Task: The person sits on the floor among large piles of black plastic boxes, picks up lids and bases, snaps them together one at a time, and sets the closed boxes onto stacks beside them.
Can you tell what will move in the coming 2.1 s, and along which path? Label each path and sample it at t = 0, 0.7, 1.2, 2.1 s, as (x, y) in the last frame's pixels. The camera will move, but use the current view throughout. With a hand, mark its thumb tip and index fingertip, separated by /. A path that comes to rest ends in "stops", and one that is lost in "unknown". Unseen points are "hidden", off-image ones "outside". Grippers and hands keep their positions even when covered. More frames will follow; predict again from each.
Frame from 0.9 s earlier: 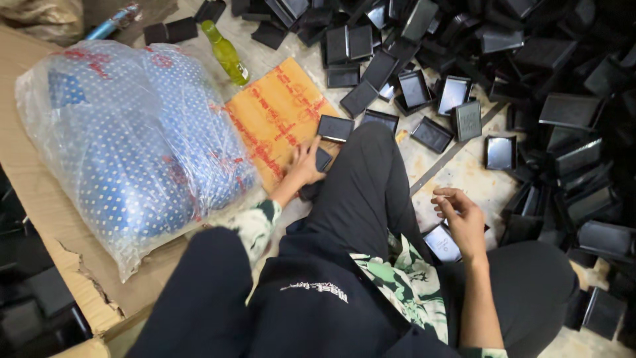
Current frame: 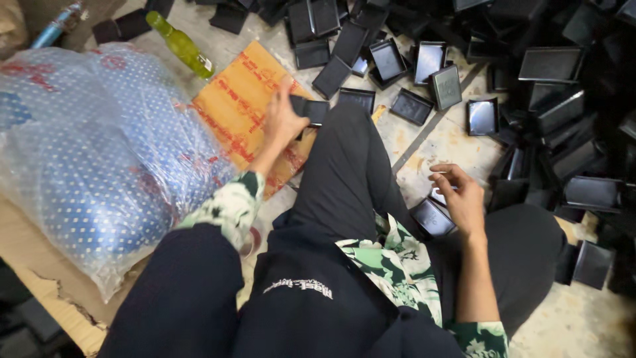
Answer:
closed black plastic box: (298, 106) (319, 106) (306, 108) hidden
closed black plastic box: (317, 112) (310, 124) (308, 126) hidden
left hand: (308, 122)/(285, 80) (323, 118)/(316, 113) (314, 123)/(309, 117) (40, 243)/(25, 253)

